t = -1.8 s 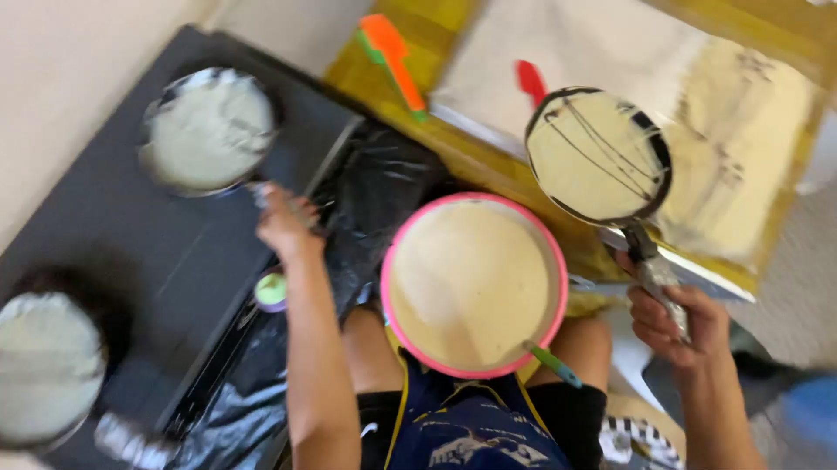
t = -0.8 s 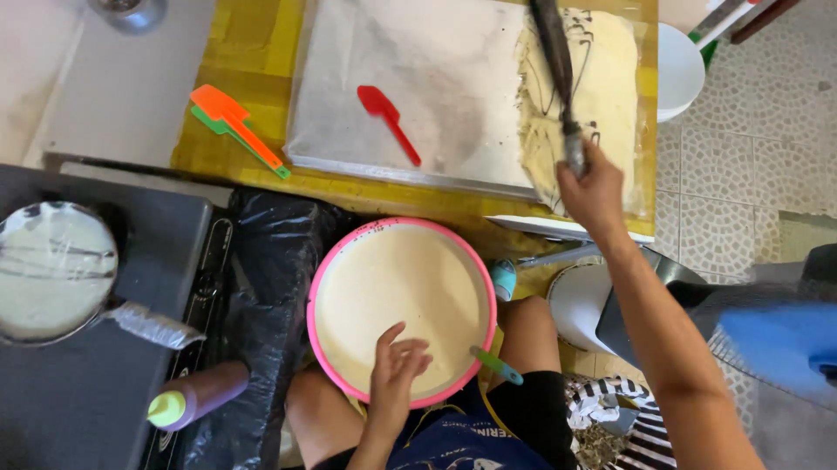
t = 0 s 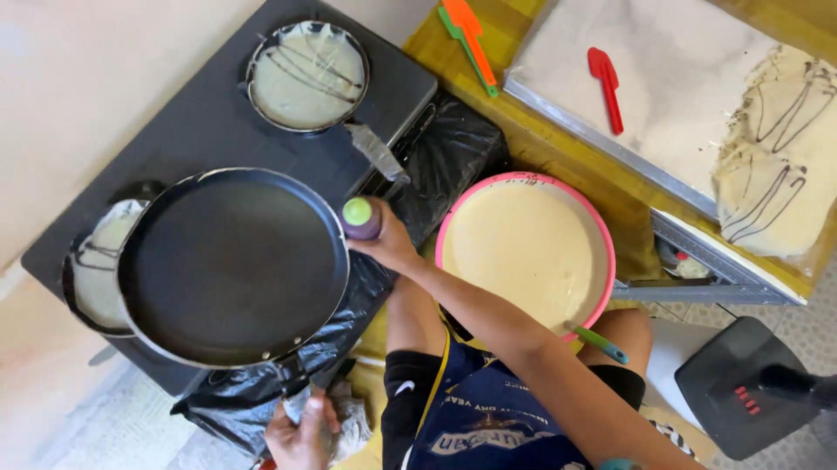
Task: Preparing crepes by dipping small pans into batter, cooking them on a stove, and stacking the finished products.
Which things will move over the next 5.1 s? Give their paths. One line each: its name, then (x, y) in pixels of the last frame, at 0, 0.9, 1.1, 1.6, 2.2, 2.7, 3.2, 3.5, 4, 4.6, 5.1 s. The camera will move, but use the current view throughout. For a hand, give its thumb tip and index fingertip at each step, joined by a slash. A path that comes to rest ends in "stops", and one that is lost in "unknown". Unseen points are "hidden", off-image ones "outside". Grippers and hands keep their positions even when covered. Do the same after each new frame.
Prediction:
small black crepe pan: (233, 268) (573, 281) (566, 267) (237, 228) (529, 257) (528, 236) (264, 203) (401, 208) (501, 242) (497, 225) (512, 214)
squeeze bottle with green cap: (362, 218) (642, 301) (651, 342) (417, 228) (607, 265) (637, 269) (401, 221) (390, 219) (372, 216) stops
ladle with green handle: (588, 337) (588, 337) (588, 337) (588, 337) (588, 337) (588, 337) (589, 320) (589, 311) (590, 295) (632, 286) (610, 248)
left hand: (313, 396)/(324, 402) (521, 356)/(506, 371) (515, 346)/(502, 363) (326, 367)/(334, 379) (493, 340)/(477, 357) (493, 332)/(483, 353) (341, 362)/(339, 375) (403, 353)/(397, 360) (461, 317)/(442, 331) (459, 289)/(434, 291) (478, 274)/(469, 294)
right hand: (346, 245)/(366, 199) (627, 330)/(663, 302) (615, 350)/(641, 311) (404, 235)/(426, 184) (563, 270)/(601, 240) (594, 258)/(625, 223) (373, 250)/(397, 198) (459, 280)/(470, 248) (611, 308)/(611, 306) (701, 331)/(694, 304) (678, 309)/(672, 280)

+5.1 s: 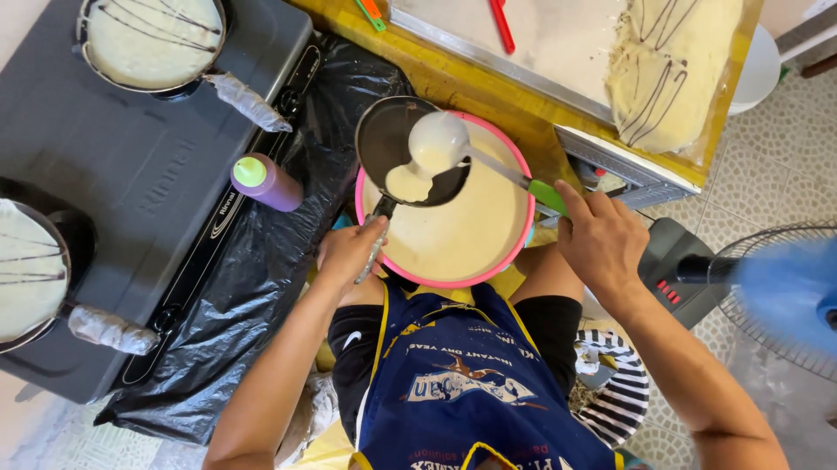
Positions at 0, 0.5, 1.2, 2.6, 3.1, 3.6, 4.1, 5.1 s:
small black crepe pan: (408, 154) (399, 140) (483, 186) (431, 153) (453, 186) (452, 179) (439, 184) (18, 274)
small black crepe pan: (29, 277) (29, 277) (29, 277) (29, 277) (29, 277) (29, 277) (29, 277) (432, 94)
ladle with green handle: (504, 170) (490, 153) (521, 181) (515, 189) (517, 236) (505, 261) (529, 262) (529, 262)
left hand: (385, 220)/(384, 243) (415, 243)/(423, 256) (444, 253)/(435, 271) (410, 241)/(410, 260) (367, 255)/(359, 243) (397, 255)/(382, 266) (395, 262)/(388, 264) (107, 332)/(140, 327)
right hand: (572, 216)/(561, 189) (560, 202)/(550, 173) (566, 232)/(569, 204) (566, 239)/(570, 214) (547, 258)/(547, 246) (495, 273)/(512, 275) (271, 307)/(267, 297) (530, 212)/(490, 201)

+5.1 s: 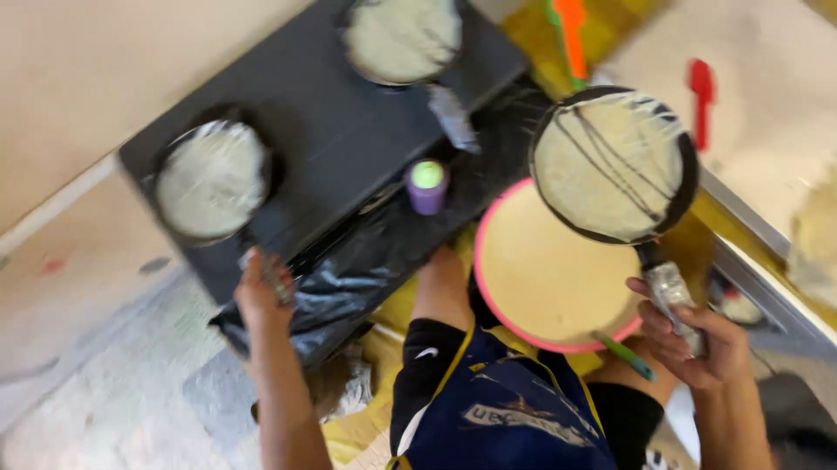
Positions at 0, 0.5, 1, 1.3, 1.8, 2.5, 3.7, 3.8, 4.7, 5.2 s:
small black crepe pan: (212, 179) (222, 187) (232, 195) (238, 199) stops
small black crepe pan: (613, 164) outside outside (690, 83) (322, 228) (594, 288) (403, 198) (448, 209) (595, 260) (552, 250)
squeeze bottle with green cap: (426, 185) (426, 185) (426, 185) (426, 185) (426, 185) (665, 299) hidden hidden (434, 189) (434, 189)
ladle with green handle: (617, 350) (617, 350) (617, 350) (617, 350) (617, 350) (617, 350) (617, 350) (617, 350) (617, 350) (616, 327)
right hand: (683, 315)/(636, 286) outside outside (730, 237)/(673, 249) (420, 219)/(461, 167) (632, 322)/(663, 291) (455, 198)/(454, 179) (520, 202)/(507, 193) outside (631, 346)/(632, 343)

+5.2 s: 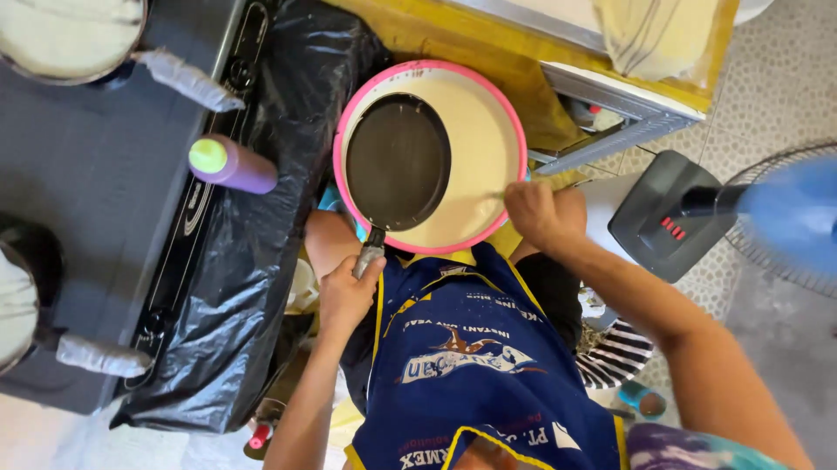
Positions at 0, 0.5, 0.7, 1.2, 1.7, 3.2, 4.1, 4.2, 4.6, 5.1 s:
small black crepe pan: (72, 29) (72, 29) (72, 29) (72, 29) (72, 29) (72, 29) (72, 29) (72, 29) (72, 29) outside
small black crepe pan: (398, 162) (409, 148) (396, 144) (368, 133) (382, 103) (435, 148) (429, 164) (420, 158) (398, 149) outside
ladle with green handle: (497, 197) (544, 162) (517, 173) (477, 122) (476, 152) (550, 137) (492, 228) (493, 227) (512, 233) (512, 233)
left hand: (380, 260)/(369, 271) (367, 231)/(342, 240) (370, 222)/(352, 240) (354, 209)/(359, 230) (406, 220)/(413, 226) (404, 247)/(397, 248) (368, 243)/(352, 236) (369, 241)/(351, 235) (394, 242)/(386, 251) (224, 73)/(245, 87)
right hand: (519, 206)/(519, 202) (607, 177)/(606, 163) (591, 198)/(581, 169) (554, 166)/(544, 140) (582, 195)/(561, 173) (606, 197)/(615, 166) (505, 240)/(506, 227) (504, 243)/(508, 223) (196, 77)/(219, 74) outside

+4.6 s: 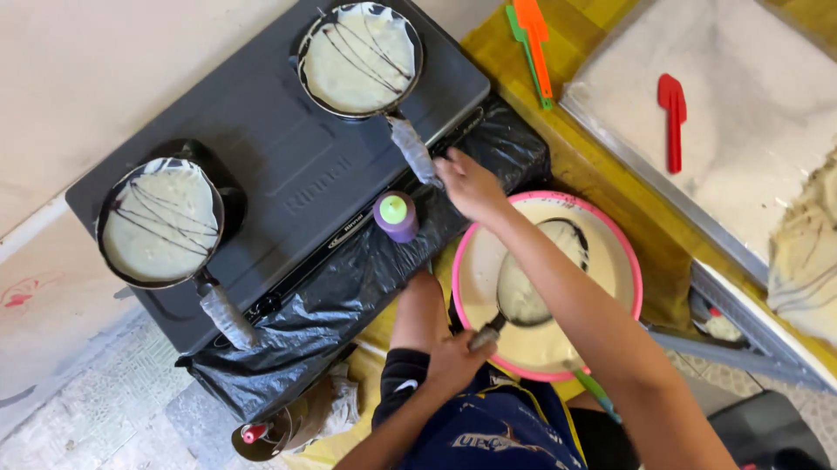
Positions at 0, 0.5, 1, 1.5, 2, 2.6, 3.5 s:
small black crepe pan: (360, 60) (495, 6) (743, 245) outside outside (248, 219) (612, 346)
small black crepe pan: (539, 272) (425, 72) (354, 65) (352, 73) stops
squeeze bottle with green cap: (395, 215) (395, 215) (395, 215) (395, 215) (395, 215) (395, 215) (680, 354)
left hand: (492, 346)/(479, 348) (448, 159)/(454, 173) (406, 123)/(420, 137) (490, 276)/(522, 304) (539, 328)/(544, 328) (388, 362)/(381, 339) (535, 406)/(516, 415)
right hand: (439, 163)/(445, 158) (570, 121)/(527, 122) (773, 389)/(730, 356) outside outside (435, 265)/(447, 243) (654, 390)/(687, 372)

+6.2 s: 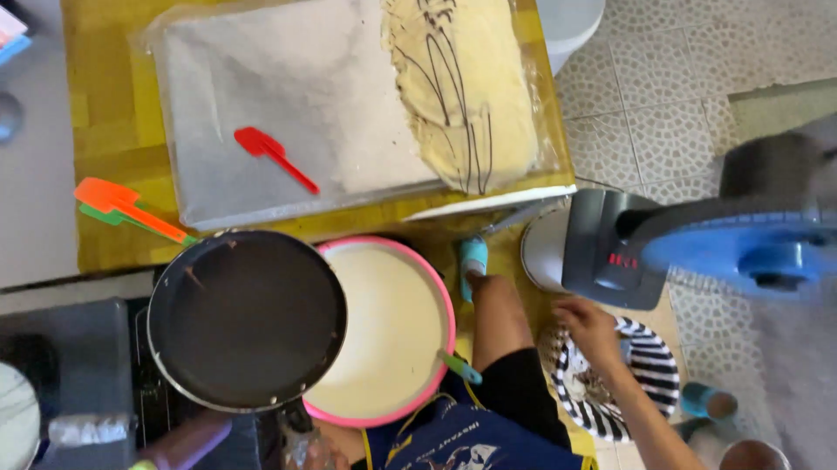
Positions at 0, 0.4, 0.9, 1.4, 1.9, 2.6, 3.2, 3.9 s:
small black crepe pan: (247, 321) (287, 372) (305, 399) (316, 368) (282, 366) (253, 337) (371, 365) (346, 366)
ladle with green handle: (455, 364) (455, 364) (433, 345) (446, 332) (365, 365) (350, 409) (410, 338) (436, 312)
left hand: (316, 423)/(354, 453) outside outside (316, 448)/outside (306, 438)/(325, 449) (339, 410)/(360, 415) (376, 449)/(380, 463) (365, 468)/outside
right hand: (556, 310)/(554, 303) (552, 329)/(563, 316) (462, 340)/(458, 336) (525, 326)/(518, 302) (466, 357)/(442, 344) (458, 399)/(439, 389) (486, 359)/(486, 331) (519, 345)/(522, 316)

